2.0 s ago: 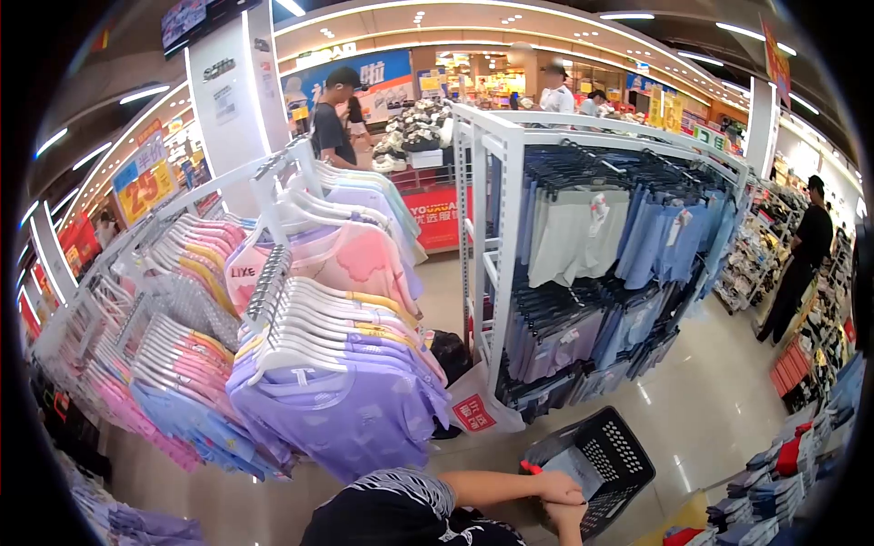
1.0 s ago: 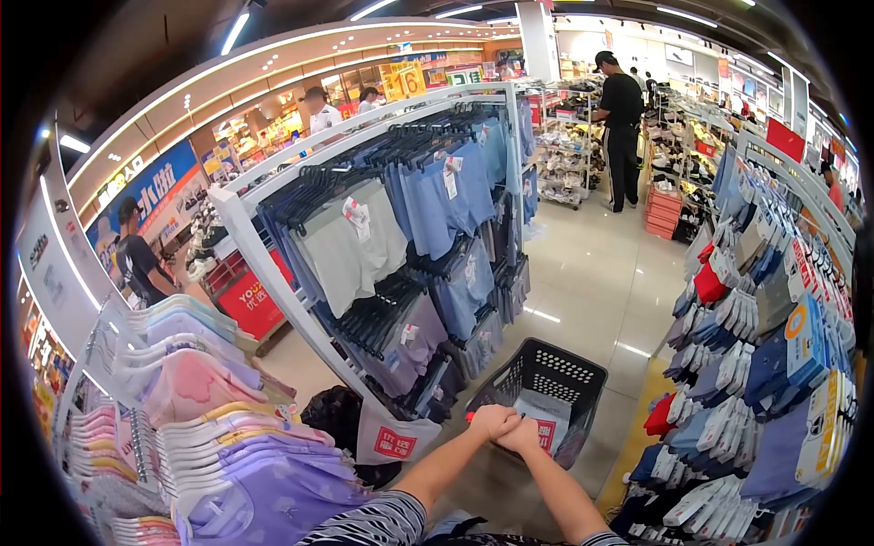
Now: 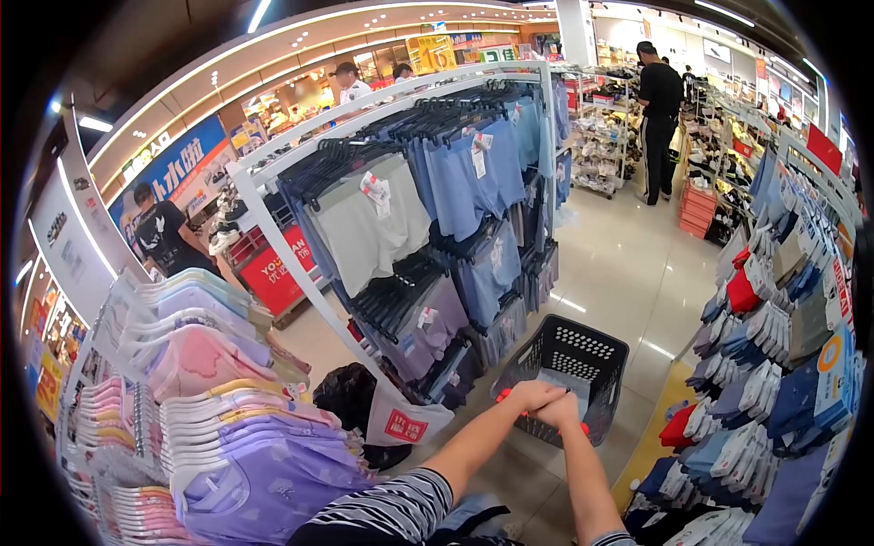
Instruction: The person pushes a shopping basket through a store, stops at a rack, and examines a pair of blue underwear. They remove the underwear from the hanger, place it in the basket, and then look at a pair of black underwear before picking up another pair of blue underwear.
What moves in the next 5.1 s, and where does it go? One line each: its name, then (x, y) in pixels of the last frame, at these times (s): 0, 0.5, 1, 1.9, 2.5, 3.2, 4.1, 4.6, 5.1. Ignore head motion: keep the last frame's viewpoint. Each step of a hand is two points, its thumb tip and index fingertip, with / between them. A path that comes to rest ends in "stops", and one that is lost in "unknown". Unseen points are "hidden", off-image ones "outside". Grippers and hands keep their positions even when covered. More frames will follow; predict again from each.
black shopping basket with red handle: (564, 374) (575, 375) (581, 379) (577, 374) (575, 373) (571, 373) (573, 373) (578, 368) (579, 361)
right hand: (530, 413)/(541, 401) (533, 406)/(541, 399) (532, 410)/(539, 403) (532, 405)/(540, 396) (529, 402)/(538, 395) (528, 405)/(539, 398) (534, 401)/(541, 398) stops

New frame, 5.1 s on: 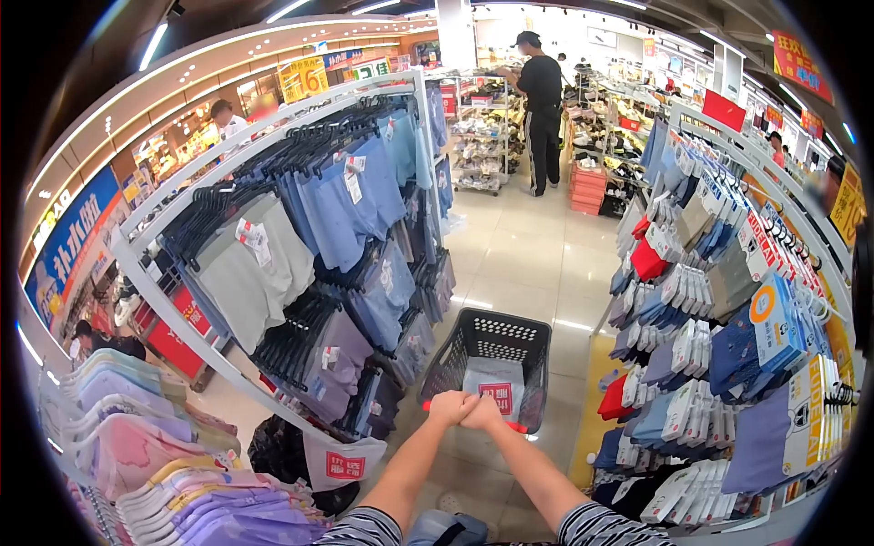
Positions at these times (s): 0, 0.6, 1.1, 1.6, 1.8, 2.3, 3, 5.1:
black shopping basket with red handle: (492, 369) (491, 379) (498, 424) (506, 475) (508, 479) (507, 480) (501, 475) (429, 453)
left hand: (476, 398)/(468, 403) (474, 452)/(462, 457) unknown
right hand: (457, 417)/(464, 412) (467, 475)/(479, 469) unknown

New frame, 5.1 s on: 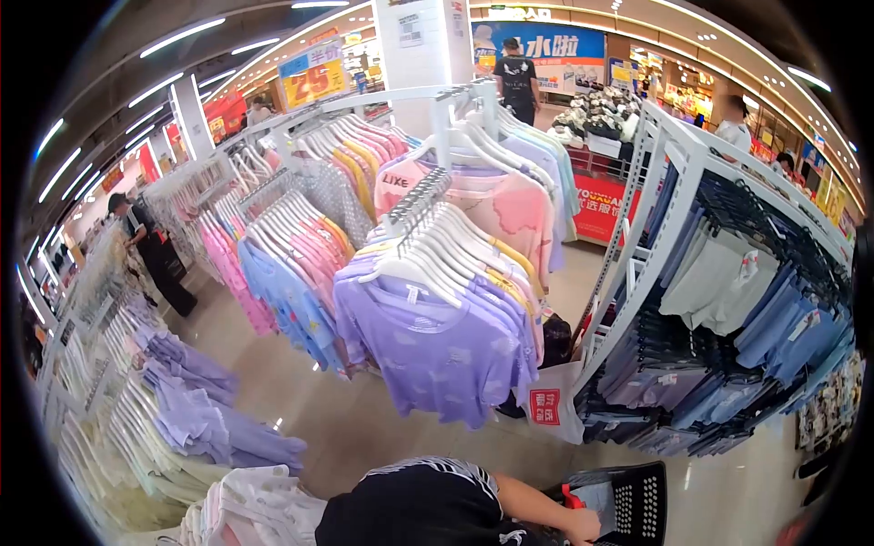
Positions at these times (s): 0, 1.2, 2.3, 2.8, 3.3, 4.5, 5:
black shopping basket with red handle: (615, 505) (736, 501) (767, 488) (778, 483) (803, 466) (834, 397) (829, 359)
left hand: (588, 545)/(581, 538) (710, 505)/(705, 502) unknown
right hand: outside (697, 504)/(694, 515) unknown

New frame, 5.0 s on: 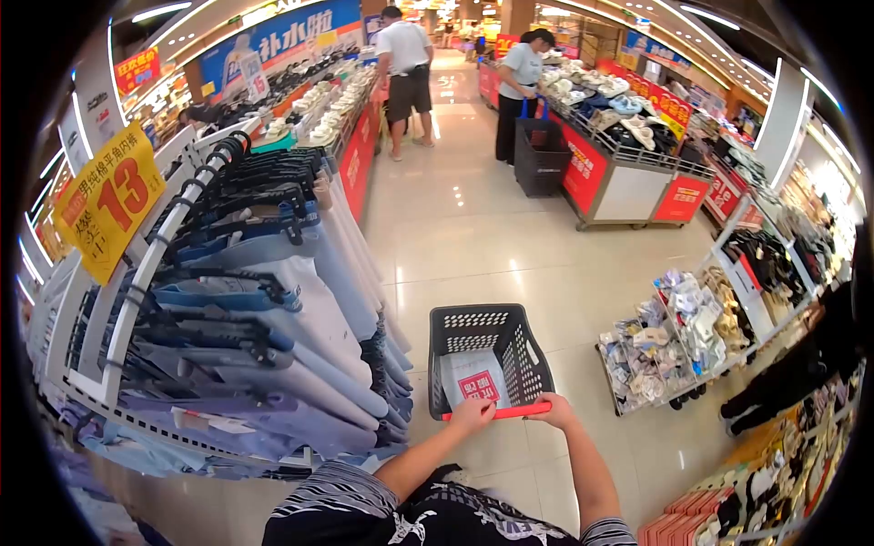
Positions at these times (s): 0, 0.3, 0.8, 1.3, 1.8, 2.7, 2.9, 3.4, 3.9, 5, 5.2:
black shopping basket with red handle: (485, 363) (477, 318) (467, 267) (413, 232) (357, 214) (268, 212) (246, 220) (204, 236) (169, 252) (130, 267) (125, 268)
left hand: (493, 407)/(489, 412) (493, 354)/(490, 360) (489, 293)/(486, 305) (443, 240)/(441, 251) (399, 212)/(394, 211) (297, 203)/(293, 207) (277, 208)/(274, 211) (228, 225)/(225, 228) (189, 243)/(187, 245) (140, 263)/(139, 266) (134, 265)/(133, 268)
right hand: (529, 419)/(539, 408) (528, 362)/(534, 352) (504, 303)/(502, 296) (457, 246)/(454, 243) (399, 217)/(397, 217) (297, 201)/(295, 203) (276, 206)/(275, 207) (229, 224)/(231, 224) (189, 239)/(190, 241) (142, 263)/(144, 262) (136, 265)/(138, 264)

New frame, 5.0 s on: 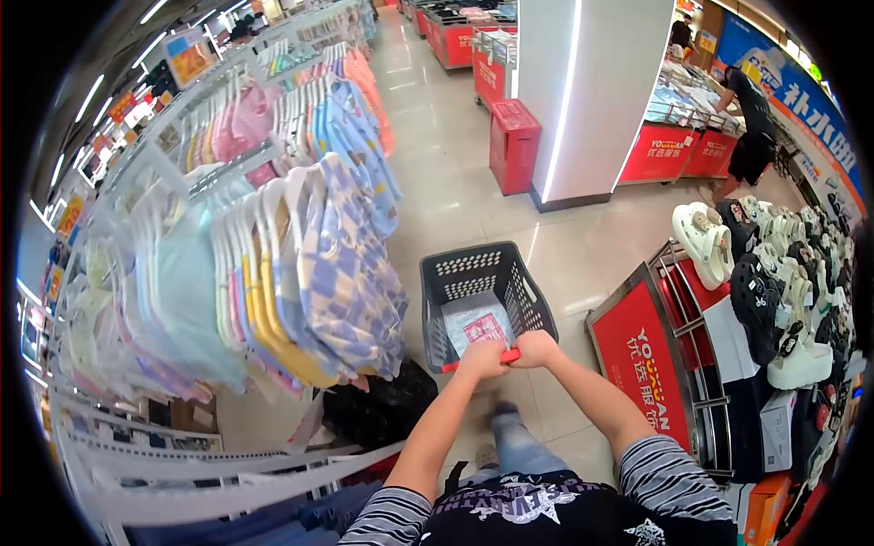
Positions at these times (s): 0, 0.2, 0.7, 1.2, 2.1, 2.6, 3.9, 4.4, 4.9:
black shopping basket with red handle: (483, 303) (475, 261) (458, 181) (430, 137) (423, 86) (405, 74) (350, 70) (321, 81) (292, 94)
left hand: (505, 368)/(500, 356) (494, 317)/(488, 308) (467, 221)/(460, 220) (443, 161)/(440, 161) (431, 98)/(427, 100) (421, 80)/(417, 83) (368, 69)/(366, 71) (340, 75)/(339, 78) (310, 86)/(307, 89)
right hand: (511, 366)/(520, 354) (501, 317)/(509, 308) (472, 224)/(476, 219) (449, 162)/(455, 161) (437, 100)/(440, 101) (423, 81)/(424, 82) (369, 66)/(368, 68) (341, 75)/(339, 76) (309, 86)/(308, 88)

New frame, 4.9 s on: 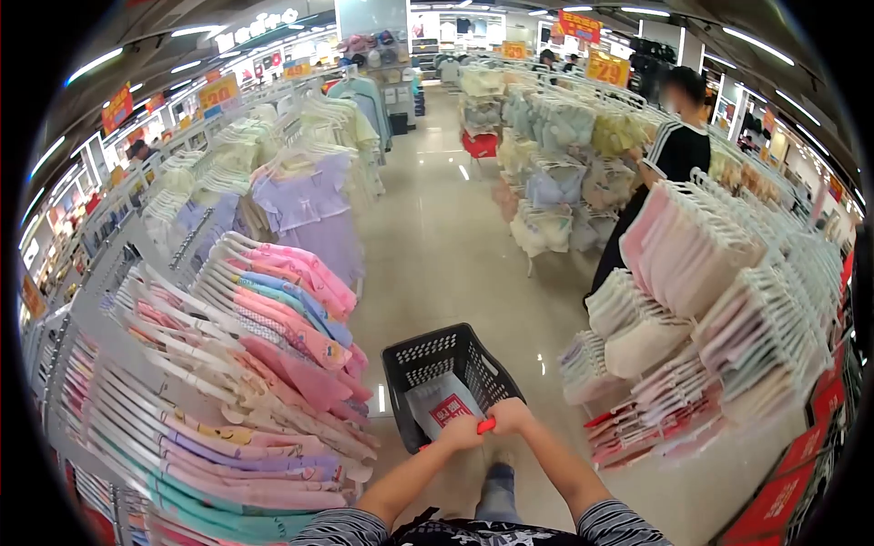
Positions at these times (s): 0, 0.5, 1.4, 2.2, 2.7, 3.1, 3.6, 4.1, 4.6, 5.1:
black shopping basket with red handle: (449, 384) (428, 304) (335, 280) (275, 267) (250, 269) (215, 272) (186, 276) (166, 275) (151, 282) (135, 294)
left hand: (480, 435)/(478, 427) (451, 342)/(445, 338) (384, 277)/(379, 279) (303, 278)/(296, 283) (274, 276)/(267, 280) (236, 278)/(230, 282) (202, 280)/(196, 283) (179, 280)/(175, 282) (163, 281)/(160, 283) (149, 285)/(145, 284)
right hand: (493, 427)/(495, 421) (460, 335)/(457, 333) (386, 274)/(384, 273) (302, 272)/(299, 270) (275, 270)/(271, 269) (237, 272)/(236, 272) (203, 275)/(202, 273) (181, 275)/(181, 274) (167, 277)/(166, 277) (155, 282)/(154, 281)

